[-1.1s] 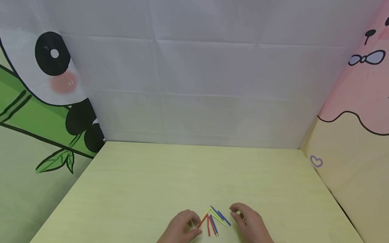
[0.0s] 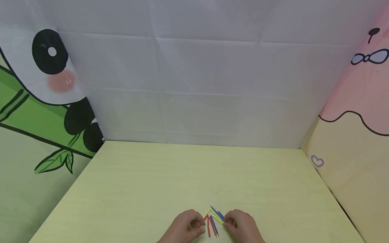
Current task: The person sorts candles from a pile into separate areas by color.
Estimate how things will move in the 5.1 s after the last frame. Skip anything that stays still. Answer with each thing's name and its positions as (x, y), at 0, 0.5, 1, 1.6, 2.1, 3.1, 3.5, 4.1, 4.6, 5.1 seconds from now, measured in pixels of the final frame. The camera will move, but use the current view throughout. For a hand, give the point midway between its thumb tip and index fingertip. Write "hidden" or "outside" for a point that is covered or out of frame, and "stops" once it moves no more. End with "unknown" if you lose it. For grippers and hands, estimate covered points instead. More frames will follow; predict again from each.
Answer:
yellow candle: (218, 220) (218, 220) (218, 220) (218, 220) (219, 215) (218, 203) (216, 197) (215, 194) stops
left hand: (199, 226) (199, 225) (199, 225) (198, 225) (196, 224) (195, 218) (196, 217) (197, 218) (196, 221) (196, 222)
right hand: (218, 222) (218, 223) (218, 224) (219, 223) (219, 218) (219, 205) (217, 199) (215, 194) stops

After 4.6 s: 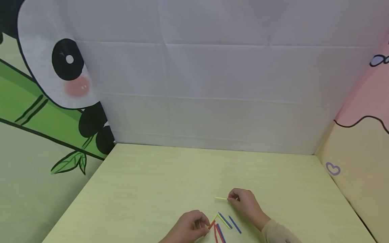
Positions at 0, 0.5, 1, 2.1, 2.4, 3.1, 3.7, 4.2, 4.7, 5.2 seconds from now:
left hand: (204, 227) (203, 228) (203, 224) (210, 216) (209, 214) (211, 212) (213, 211) (214, 211) (214, 214) (214, 215)
right hand: (222, 199) (221, 198) (220, 198) (220, 198) (220, 198) (220, 201) (220, 210) (221, 214) stops

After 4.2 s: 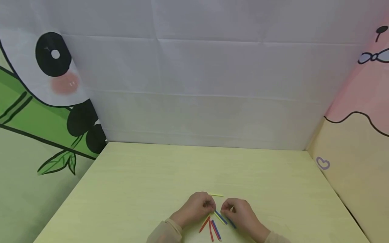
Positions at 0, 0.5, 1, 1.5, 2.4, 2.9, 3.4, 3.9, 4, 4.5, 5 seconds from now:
yellow candle: (220, 218) (220, 218) (219, 218) (219, 218) (218, 217) (217, 215) (216, 214) (215, 212) (215, 211) (215, 207) (215, 204)
left hand: (208, 209) (208, 211) (208, 212) (208, 212) (206, 213) (206, 213) (206, 212) (204, 209) (204, 208) (203, 205) (203, 200)

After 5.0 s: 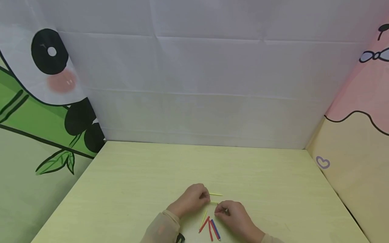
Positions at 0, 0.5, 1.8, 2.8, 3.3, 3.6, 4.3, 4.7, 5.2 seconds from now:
yellow candle: (215, 203) (215, 198) (214, 191) stops
left hand: (203, 199) (203, 196) (202, 189) stops
right hand: (209, 213) (206, 213) (201, 210) (201, 211) (201, 212) stops

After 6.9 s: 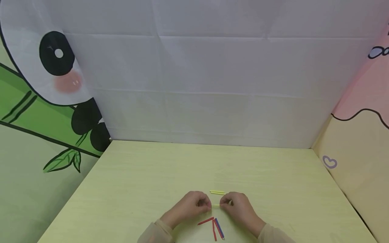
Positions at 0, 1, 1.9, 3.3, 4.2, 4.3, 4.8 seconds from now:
yellow candle: (216, 205) (216, 198) stops
left hand: (204, 208) (200, 220) (196, 222) stops
right hand: (215, 205) (217, 197) (219, 195) (219, 196) stops

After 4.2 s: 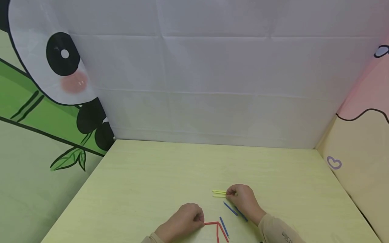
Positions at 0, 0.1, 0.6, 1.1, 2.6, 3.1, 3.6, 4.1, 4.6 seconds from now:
red candle: (210, 223) (210, 223) (210, 223) (210, 220) (204, 209) (203, 205) (201, 202) (199, 200) (198, 200)
left hand: (197, 223) (197, 223) (197, 222) (197, 219) (192, 208) (190, 205) (188, 202) (187, 199) (186, 199)
right hand: (221, 196) (221, 196) (221, 198) (220, 200) (215, 215) (214, 219) (213, 222) (212, 224) (212, 226)

